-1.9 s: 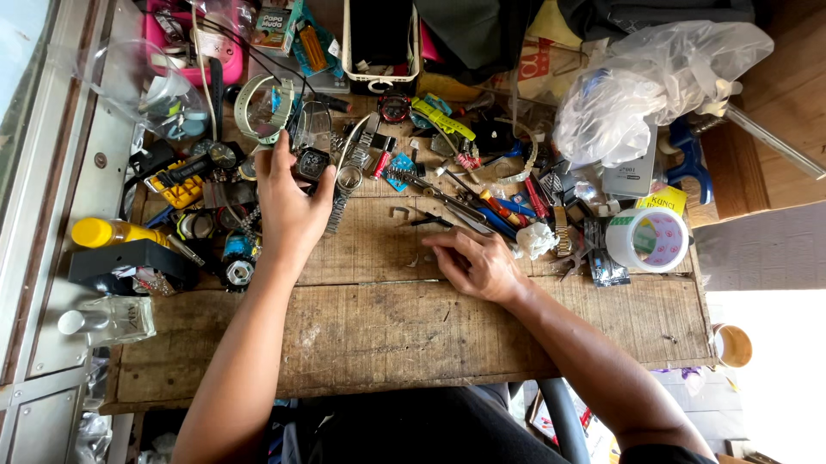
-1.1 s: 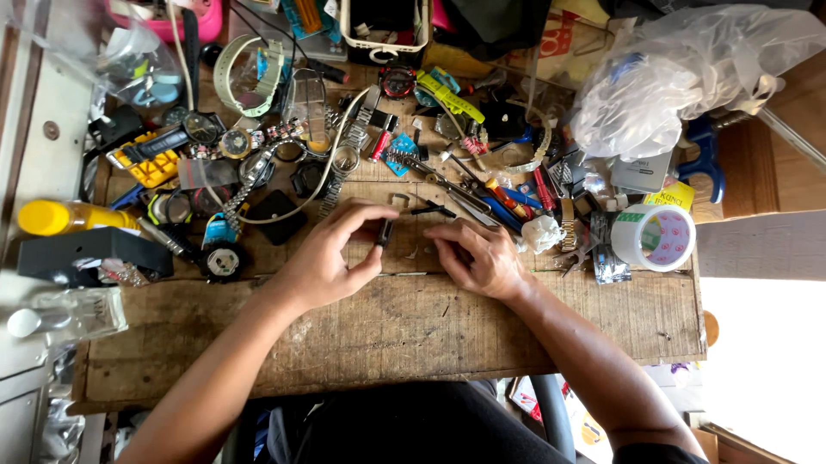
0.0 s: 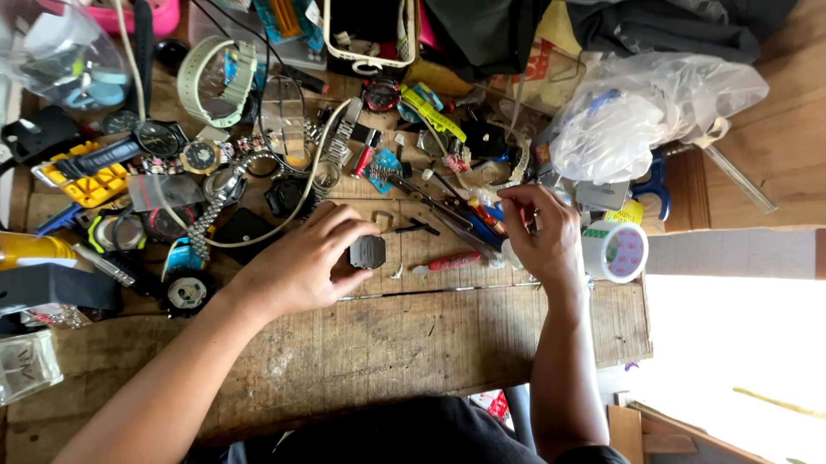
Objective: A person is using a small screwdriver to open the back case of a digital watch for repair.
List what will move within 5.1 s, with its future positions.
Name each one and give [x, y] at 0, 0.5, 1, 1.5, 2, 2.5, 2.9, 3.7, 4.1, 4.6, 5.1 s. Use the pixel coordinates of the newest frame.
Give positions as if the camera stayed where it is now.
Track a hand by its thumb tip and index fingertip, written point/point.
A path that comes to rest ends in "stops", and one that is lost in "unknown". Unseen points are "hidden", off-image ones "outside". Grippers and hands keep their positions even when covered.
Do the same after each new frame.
small red and yellow screwdriver: [485, 214] [490, 215] [520, 214] [455, 231] [424, 248] [419, 233] [408, 228] [416, 232] [409, 232] [411, 232] [404, 235]
right hand: [509, 200]/[501, 196] [480, 214]/[484, 205] [504, 204]/[509, 192] [463, 231]/[469, 200] [429, 251]/[435, 222] [432, 236]/[439, 213] [402, 228]/[411, 205] [401, 231]/[420, 230] [404, 237]/[389, 212] [380, 237]/[394, 212] [390, 238]/[398, 237]

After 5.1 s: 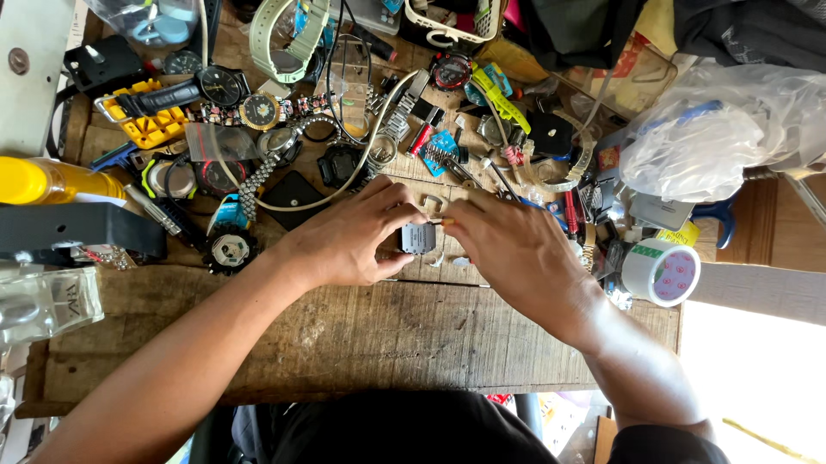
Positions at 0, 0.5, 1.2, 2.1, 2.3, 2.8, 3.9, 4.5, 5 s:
small red and yellow screwdriver: [454, 222] [464, 220] [467, 222] [470, 220] [481, 223] [469, 238] hidden hidden [453, 253]
right hand: [450, 225]/[456, 225] [448, 230]/[456, 206] [456, 224]/[461, 220] [463, 224]/[461, 216] [464, 231]/[471, 225] [452, 244]/[460, 241] [470, 255]/[455, 258] [451, 253]/[459, 258] [454, 251]/[470, 254]

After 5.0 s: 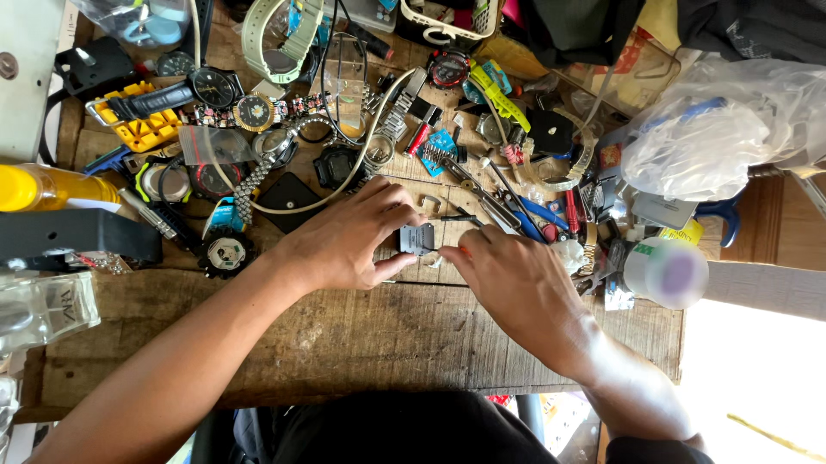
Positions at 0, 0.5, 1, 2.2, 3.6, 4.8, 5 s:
small red and yellow screwdriver: [452, 255] [459, 253] [466, 250] hidden [442, 256] [425, 257] [425, 261]
left hand: [418, 260]/[414, 231] [419, 258]/[414, 231] [417, 259]/[418, 229] [416, 275]/[415, 236] [411, 271]/[419, 237] [395, 268]/[411, 240] [398, 277]/[414, 235]
right hand: [453, 253]/[470, 256] [450, 259]/[446, 267] [446, 245]/[456, 245] [456, 251]/[474, 267] [430, 264]/[440, 258] [416, 269]/[437, 258] [423, 269]/[439, 262]

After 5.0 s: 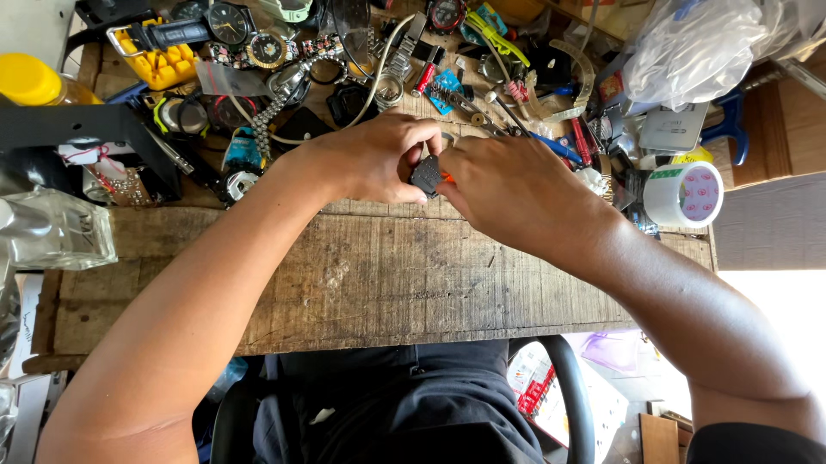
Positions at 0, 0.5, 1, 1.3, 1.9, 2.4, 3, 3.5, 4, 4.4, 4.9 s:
black square digital watch case: [427, 175] [424, 178] [423, 175] [426, 175] [428, 176] [427, 175] [429, 167] [428, 158] [427, 162] stops
small red and yellow screwdriver: [448, 177] hidden hidden hidden hidden hidden [465, 173] [503, 133] [521, 129] [495, 146] [492, 147]
left hand: [422, 203]/[433, 163] [416, 200]/[425, 166] [417, 202]/[426, 164] [421, 204]/[429, 165] [424, 205]/[429, 167] [426, 206]/[427, 162] [438, 198]/[423, 154] [444, 197]/[419, 120] [426, 190]/[415, 147] [436, 195]/[426, 145] [435, 188]/[431, 152]
right hand: [448, 182]/[462, 178] [435, 181]/[435, 190] [447, 184]/[437, 187] [447, 183]/[450, 195] [448, 188]/[466, 187] [451, 196]/[455, 190] [460, 183]/[465, 175] [485, 142]/[484, 128] [517, 141]/[518, 130] [498, 144]/[492, 139] [485, 145]/[486, 141]

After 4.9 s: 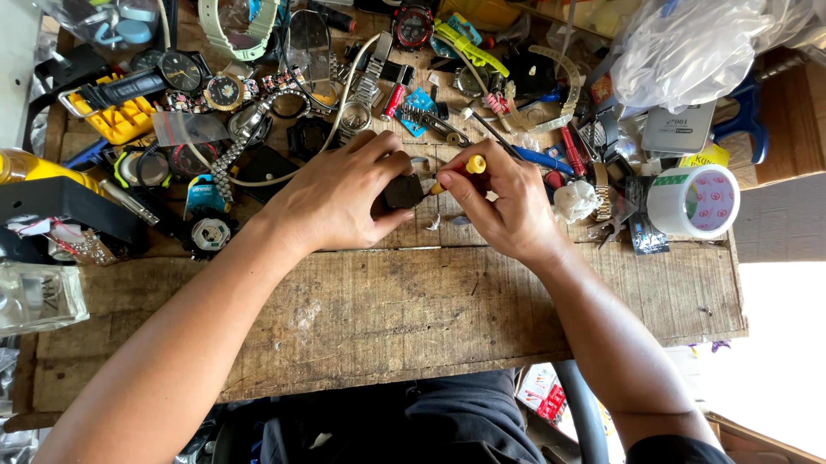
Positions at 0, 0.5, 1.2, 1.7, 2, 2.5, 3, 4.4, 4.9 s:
small red and yellow screwdriver: [456, 177] [445, 190] [443, 183] [440, 180] [441, 182] [449, 184] [442, 183] [452, 182] [453, 182]
right hand: [448, 175]/[449, 170] [430, 198]/[431, 190] [429, 187]/[456, 194] [426, 190]/[441, 173] [416, 189]/[435, 161] [428, 194]/[435, 191] [424, 199]/[424, 180] [427, 197]/[433, 179] [433, 189]/[436, 183]

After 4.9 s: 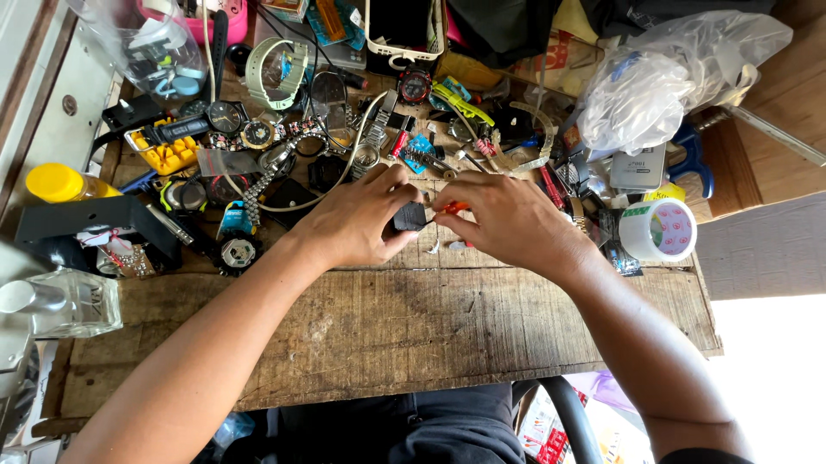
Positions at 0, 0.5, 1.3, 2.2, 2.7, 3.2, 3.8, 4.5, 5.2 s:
black square digital watch case: [409, 217] [408, 215] [408, 210] [425, 204] [426, 205] [427, 205] [420, 201] [433, 212] [432, 216]
small red and yellow screwdriver: [453, 209] [455, 209] [490, 187] hidden hidden hidden hidden hidden hidden
left hand: [416, 234]/[411, 204] [412, 234]/[411, 203] [412, 232]/[416, 199] [429, 229]/[435, 186] [435, 229]/[436, 187] [434, 230]/[432, 194] [426, 225]/[423, 192] [440, 238]/[441, 199] [437, 238]/[439, 208]
right hand: [436, 214]/[438, 211] [437, 221]/[442, 210] [476, 196]/[469, 178] [453, 210]/[447, 202] [448, 216]/[442, 218] [447, 214]/[443, 215] [444, 220]/[444, 212] [460, 203]/[450, 202] [447, 206]/[448, 203]

